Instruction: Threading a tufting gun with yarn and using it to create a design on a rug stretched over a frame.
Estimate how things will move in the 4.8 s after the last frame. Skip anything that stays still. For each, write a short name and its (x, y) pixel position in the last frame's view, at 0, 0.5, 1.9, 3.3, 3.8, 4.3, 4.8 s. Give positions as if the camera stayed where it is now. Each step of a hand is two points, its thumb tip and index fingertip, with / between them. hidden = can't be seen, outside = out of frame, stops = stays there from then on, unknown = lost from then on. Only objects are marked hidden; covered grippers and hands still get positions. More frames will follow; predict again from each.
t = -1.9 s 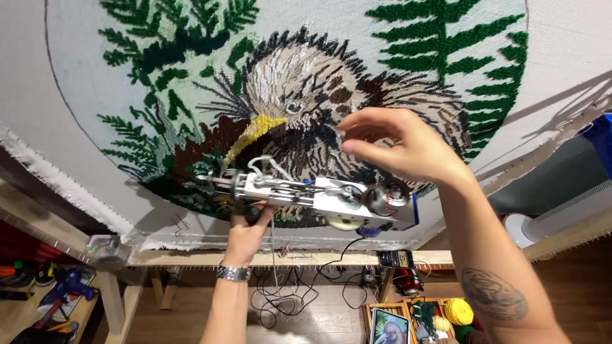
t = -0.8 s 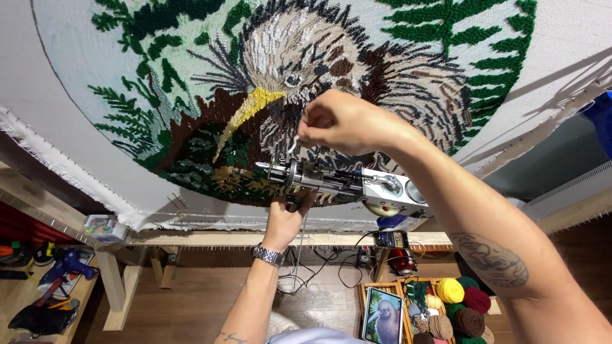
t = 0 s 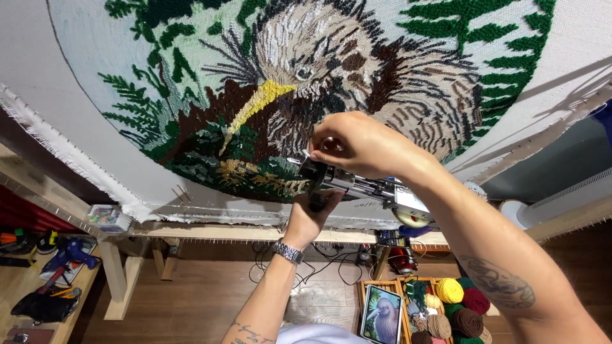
silver and blue tufting gun: (378, 191) (383, 194) (362, 200) (317, 227) (321, 242) (315, 263) (285, 299)
white yarn strand: (307, 153) (319, 159) (351, 146) (237, 190) (274, 199) (290, 214) (269, 242)
left hand: (345, 196)/(343, 196) (348, 196)/(347, 196) (311, 208)/(312, 213) (277, 243)/(278, 238) (288, 246)/(283, 252) (276, 265)/(278, 265) (246, 281)/(247, 278)
right hand: (317, 158)/(322, 156) (328, 152)/(329, 157) (375, 120)/(368, 124) (353, 250)/(367, 252) (338, 265)/(355, 238) (342, 283)/(354, 269) (318, 322)/(316, 299)

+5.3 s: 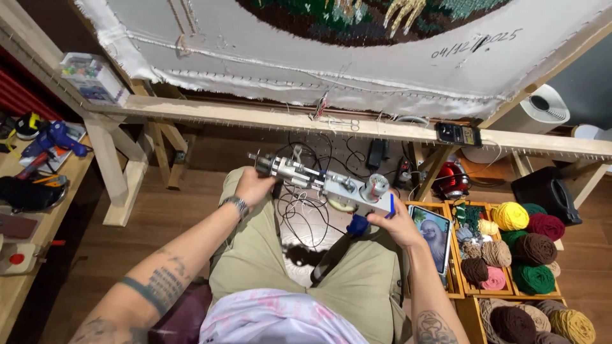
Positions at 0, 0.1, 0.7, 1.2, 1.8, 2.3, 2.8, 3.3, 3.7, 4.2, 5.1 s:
silver and blue tufting gun: (332, 186) (331, 189) (324, 187) (323, 176) stops
white yarn strand: (296, 155) (294, 162) (295, 161) (295, 161) (295, 161) (295, 161) (304, 161) (307, 157) (308, 155) (292, 146) (263, 132)
wire yarn threader with colorful tassel: (320, 105) (320, 105) (320, 105) (320, 105) (317, 94) (232, 169) (220, 178) (234, 169) (238, 159) (243, 147) (227, 148)
left hand: (276, 182)/(277, 179) (276, 186)/(274, 182) (247, 173)/(252, 164) (266, 152)/(272, 145) (269, 117)/(274, 108) (250, 127)/(256, 122) (244, 134)/(248, 126) (274, 142)/(278, 134) (292, 151)/(293, 148) (276, 125)/(282, 128) (252, 118)/(259, 113)
right hand: (362, 220)/(372, 191) (362, 224)/(371, 193) (396, 191)/(371, 191) (346, 101)/(348, 104) (318, 82)/(319, 85) (267, 121)/(265, 125) (302, 147)/(302, 146) (311, 148)/(309, 147) (300, 150)/(302, 144) (294, 149)/(296, 148) (257, 129)/(256, 123)

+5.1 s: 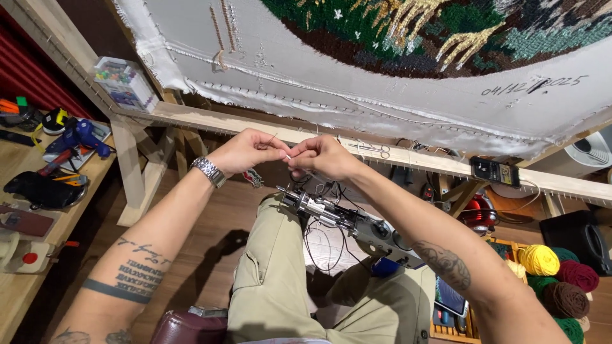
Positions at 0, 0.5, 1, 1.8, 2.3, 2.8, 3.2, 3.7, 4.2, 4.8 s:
white yarn strand: (289, 158) (313, 159) (304, 156) (303, 174) (309, 170) (303, 174) (304, 173) (300, 177) (295, 194) (287, 189)
wire yarn threader with colorful tassel: (252, 178) (225, 224) (248, 220) (256, 211) (261, 207) (262, 208) (262, 208) hidden hidden hidden
left hand: (285, 154)/(292, 148) (266, 196)/(277, 193) (276, 193)/(281, 191) (285, 180)/(291, 171) (296, 175)/(302, 172) (297, 175)/(303, 169) (302, 180)/(302, 176) (292, 183)/(293, 179) (291, 206)/(293, 203) (273, 197)/(275, 182)
right hand: (289, 166)/(288, 159) (307, 154)/(307, 153) (303, 164)/(303, 157) (299, 171)/(306, 178) (311, 170)/(307, 168) (303, 177)/(299, 173) (306, 176)/(300, 170) (306, 179)/(300, 175) (299, 186)/(293, 187) (298, 186)/(294, 189)

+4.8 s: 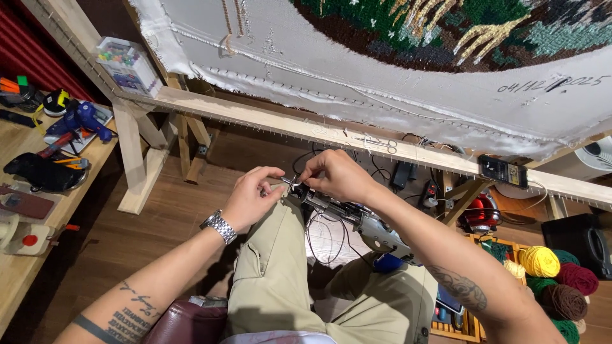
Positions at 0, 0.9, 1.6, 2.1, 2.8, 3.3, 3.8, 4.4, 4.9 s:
silver and blue tufting gun: (360, 219) (360, 219) (360, 219) (360, 219) (366, 223) (361, 223) (360, 219) (381, 185) (432, 137)
white yarn strand: (295, 183) (289, 183) (267, 181) (313, 180) (313, 180) (313, 180) (313, 180) (324, 137) (385, 60)
wire yarn threader with colorful tassel: hidden hidden hidden hidden (366, 99) (361, 112) (365, 120) stops
left hand: (279, 191)/(282, 175) (278, 187)/(281, 183) (227, 182)/(232, 181) (272, 157)/(276, 152) (292, 202)/(296, 176) (306, 222)/(303, 191) (313, 222)/(305, 199) (322, 180)/(326, 171) (364, 125)/(363, 130)
right hand: (306, 180)/(302, 183) (298, 181)/(296, 176) (303, 179)/(303, 176) (297, 145)/(299, 131) (408, 78)/(406, 77) (386, 90)/(393, 100) (429, 249)/(398, 227) (437, 241)/(437, 213) (496, 195)/(540, 157)

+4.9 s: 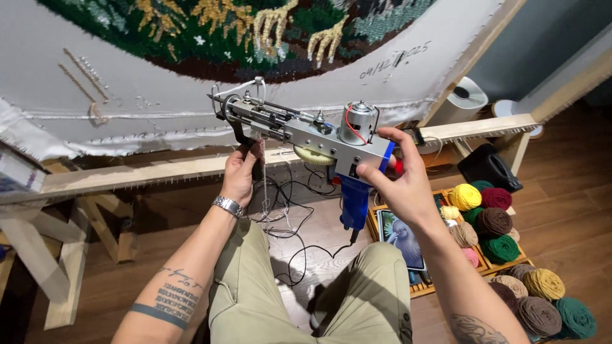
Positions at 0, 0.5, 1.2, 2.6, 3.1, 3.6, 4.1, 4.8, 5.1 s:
silver and blue tufting gun: (311, 137) (351, 123) (447, 1) outside outside outside outside outside outside
white yarn strand: (239, 88) (280, 71) outside hidden hidden hidden hidden hidden hidden
left hand: (257, 146)/(258, 150) (289, 137)/(291, 134) (357, 60)/(368, 61) outside outside outside outside outside outside
right hand: (361, 170)/(381, 127) (372, 172)/(377, 172) (482, 52)/(488, 54) outside outside outside outside outside outside

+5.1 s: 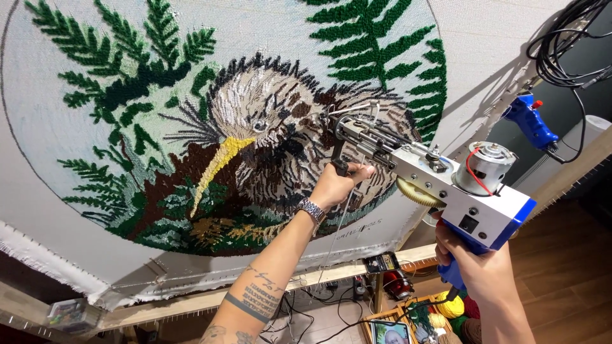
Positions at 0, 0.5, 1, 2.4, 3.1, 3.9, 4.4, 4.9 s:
silver and blue tufting gun: (426, 174) (424, 173) (424, 172) (428, 174) (472, 191) stops
white yarn strand: (351, 110) (349, 109) (347, 106) (350, 109) (370, 216) (378, 217) stops
left hand: (374, 167)/(367, 168) (372, 168)/(367, 168) (371, 164)/(364, 164) (374, 167)/(370, 161) (388, 176)/(382, 172) stops
right hand: (441, 231)/(445, 209) (441, 231)/(445, 209) (445, 229)/(445, 202) (445, 224)/(446, 205) (481, 247)/(475, 229) (480, 247)/(472, 236) stops

